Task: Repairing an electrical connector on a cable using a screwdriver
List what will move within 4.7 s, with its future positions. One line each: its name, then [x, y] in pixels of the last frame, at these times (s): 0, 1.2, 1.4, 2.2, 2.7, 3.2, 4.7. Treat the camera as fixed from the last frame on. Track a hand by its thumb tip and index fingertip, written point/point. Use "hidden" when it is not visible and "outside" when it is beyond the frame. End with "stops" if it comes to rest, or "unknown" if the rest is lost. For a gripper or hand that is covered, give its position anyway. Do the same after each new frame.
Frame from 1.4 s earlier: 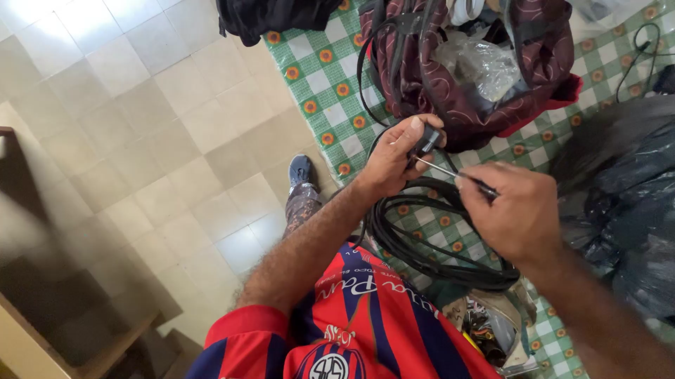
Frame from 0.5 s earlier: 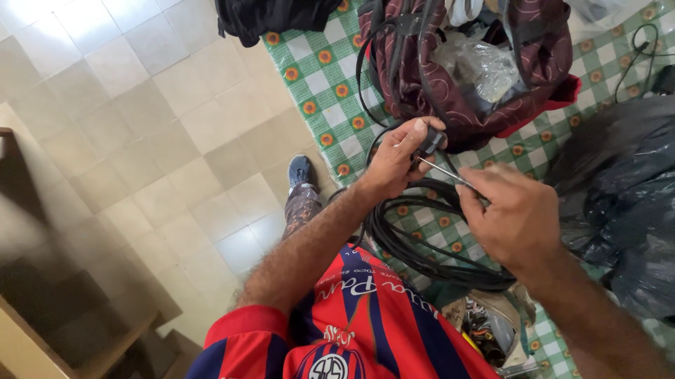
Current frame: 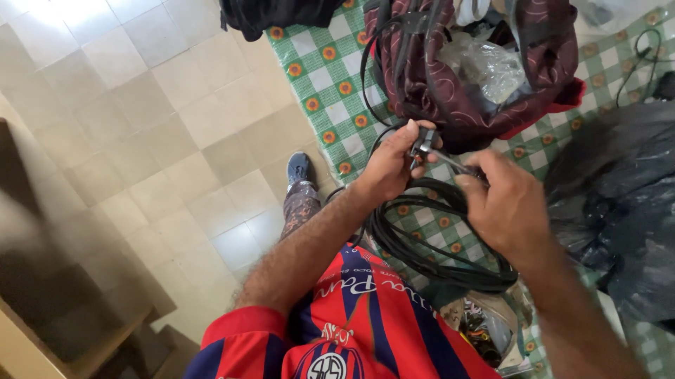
screwdriver with dark handle: [462, 168] [372, 141] [372, 145] [364, 155] [364, 157] stops
black electrical connector: [424, 142] [352, 136] stops
long black cable: [409, 226] [364, 204] [364, 206] [361, 206] [361, 204] [360, 204] [360, 213]
left hand: [414, 121]/[433, 129] [340, 144]/[345, 139] [345, 145]/[348, 136] stops
right hand: [461, 177]/[470, 169] [365, 145]/[371, 140] [375, 156]/[372, 138] [371, 156]/[366, 154] [372, 155]/[369, 172] [369, 157]/[366, 165] [359, 166]/[362, 154]

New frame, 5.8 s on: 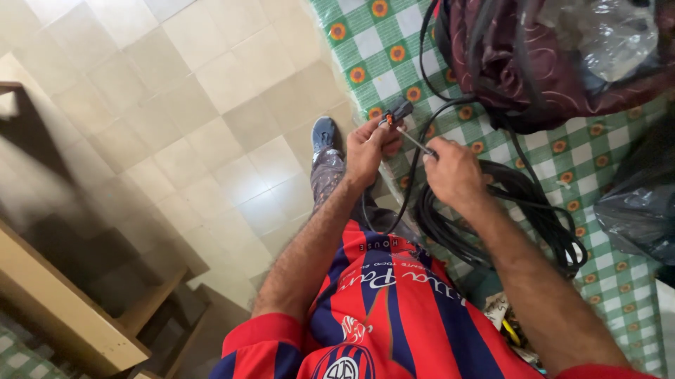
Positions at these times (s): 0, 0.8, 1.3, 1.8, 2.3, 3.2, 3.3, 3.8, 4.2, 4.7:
screwdriver with dark handle: [422, 146] [423, 142] [423, 143] [411, 144] [402, 118] [408, 134] [416, 131] [433, 99] [485, 95] [528, 120]
black electrical connector: [400, 112] [401, 110] [402, 111] [401, 111] [400, 109] [400, 108] [401, 107] [411, 116] [446, 121] [485, 152]
long black cable: [408, 192] [408, 193] [408, 192] [408, 192] [406, 201] [409, 195] [410, 195] [412, 189] [427, 186] [468, 228]
left hand: [387, 123]/[393, 114] [389, 126]/[391, 112] [389, 126]/[391, 111] [391, 124]/[394, 110] [384, 127]/[389, 116] [392, 125]/[398, 117] [387, 123]/[393, 114] [392, 126]/[399, 122] [433, 145]/[427, 127] [461, 186]/[459, 183]
right hand: [429, 157]/[426, 149] [424, 141]/[424, 139] [422, 140]/[423, 138] [416, 146]/[421, 148] [390, 119]/[401, 120] [412, 131]/[415, 125] [417, 134]/[421, 128] [418, 101]/[419, 95] [459, 99]/[457, 107] [502, 132]/[491, 137]

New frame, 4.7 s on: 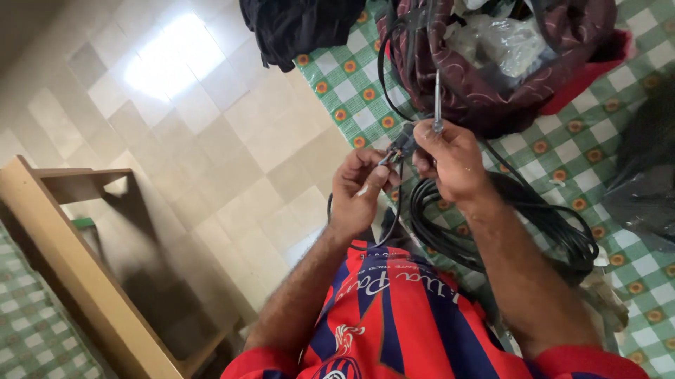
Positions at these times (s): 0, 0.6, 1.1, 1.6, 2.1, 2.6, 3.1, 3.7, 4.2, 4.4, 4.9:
screwdriver with dark handle: [438, 114] [415, 148] [426, 178] [353, 221] [363, 229] [371, 226] [376, 223] [370, 229] [382, 219] [373, 224] [380, 216]
black electrical connector: [405, 141] [376, 175] [363, 187] [306, 185] [310, 188] [316, 188] [330, 180] [334, 183] [340, 180] stops
long black cable: [399, 200] [391, 233] [355, 238] [326, 220] [333, 221] [336, 221] [349, 213] [348, 216] [351, 213] stops
left hand: [386, 167]/[384, 165] [348, 192]/[345, 191] [365, 214]/[340, 159] [316, 197]/[297, 173] [307, 204]/[297, 179] [309, 202]/[303, 179] [326, 202]/[311, 176] [336, 196]/[317, 178] [339, 197]/[324, 175] stops
right hand: [420, 126]/[416, 132] [384, 176]/[378, 155] [368, 188]/[377, 164] [369, 244]/[348, 200] [365, 237]/[357, 217] [374, 234]/[367, 215] [380, 232]/[373, 214] [371, 230]/[361, 218] [373, 233]/[376, 195] [378, 225]/[365, 215] [382, 223]/[384, 215]

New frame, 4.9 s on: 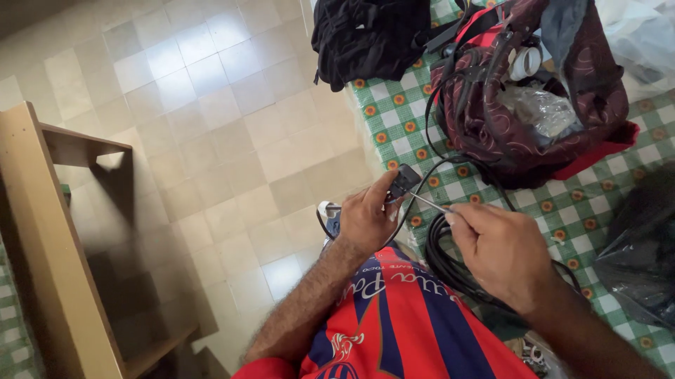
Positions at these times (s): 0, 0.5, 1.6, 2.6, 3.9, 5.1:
screwdriver with dark handle: [449, 213] [448, 211] hidden [467, 211] [448, 243] [451, 244]
black electrical connector: [403, 181] [405, 182] [424, 176] [420, 174] [432, 191] [435, 189]
long black cable: [406, 212] [405, 211] [431, 235] [426, 222] [424, 230] [428, 231]
left hand: [395, 199]/[394, 172] [401, 197]/[395, 172] [416, 193]/[414, 193] [413, 184]/[416, 189] [423, 195]/[425, 207] [426, 199]/[428, 205]
right hand: [453, 217]/[451, 213] [442, 219]/[445, 199] [430, 199]/[415, 187] [439, 191]/[444, 205] [452, 206]/[431, 197] [458, 210]/[435, 204]

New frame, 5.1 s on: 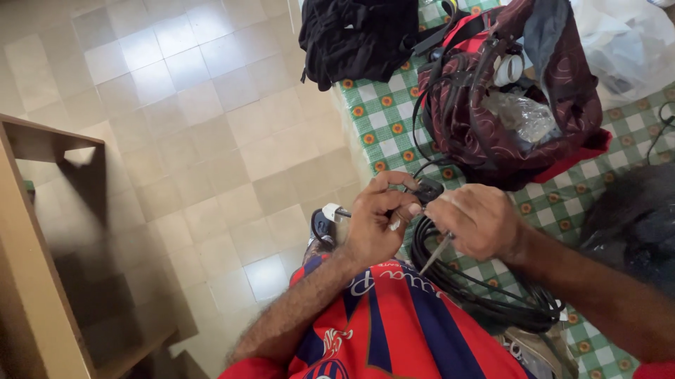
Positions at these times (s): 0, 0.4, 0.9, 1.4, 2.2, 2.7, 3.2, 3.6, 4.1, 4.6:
screwdriver with dark handle: [443, 245] [462, 196] [448, 250] [464, 190] [463, 184] [442, 242] [475, 202] [464, 188] [469, 184] [472, 180]
black electrical connector: [427, 191] [428, 191] [430, 197] [420, 177] [425, 177] [431, 194] [431, 190] [429, 194] [432, 193] [437, 192]
long black cable: [420, 232] [418, 232] [421, 233] [420, 230] [425, 233] [423, 234] [424, 227] [393, 222] [395, 221] [427, 226]
left hand: [418, 200]/[420, 207] [420, 207]/[424, 211] [419, 201]/[421, 210] [416, 198]/[419, 203] [417, 191]/[420, 199] [417, 197]/[422, 206] [416, 190]/[419, 203] [406, 178]/[411, 189] [410, 179]/[412, 186] [417, 188]/[420, 185]
right hand: [450, 211]/[427, 205] [427, 211]/[445, 227] [449, 218]/[431, 206] [430, 194]/[432, 230] [428, 198]/[434, 214] [444, 214]/[431, 203] [447, 188]/[446, 189] [437, 190]/[422, 182] [451, 182]/[425, 177] [459, 174]/[431, 177]

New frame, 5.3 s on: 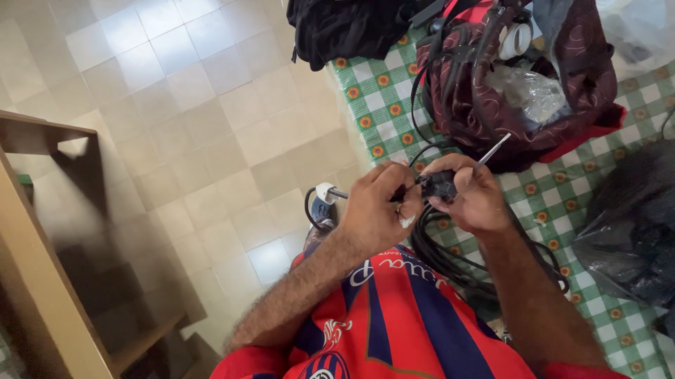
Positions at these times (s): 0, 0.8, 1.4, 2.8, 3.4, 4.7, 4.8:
screwdriver with dark handle: [483, 160] [482, 160] [466, 191] [458, 268] [453, 270] [451, 285] [451, 279]
black electrical connector: [439, 185] [439, 184] [433, 192] [396, 288] [396, 285] [399, 289] [399, 290]
long black cable: [420, 223] [418, 219] [420, 219] [398, 178] [410, 173] stops
left hand: [413, 185]/[410, 188] [414, 181]/[411, 188] [414, 185]/[409, 189] [375, 270]/[397, 272] [373, 263]/[388, 271] [389, 270]/[401, 273] [389, 271]/[401, 273]
right hand: [466, 169]/[429, 165] [463, 168]/[428, 164] [439, 194]/[425, 166] [503, 265]/[466, 253] [471, 284]/[459, 264] [449, 310]/[449, 284] [457, 311]/[444, 281]

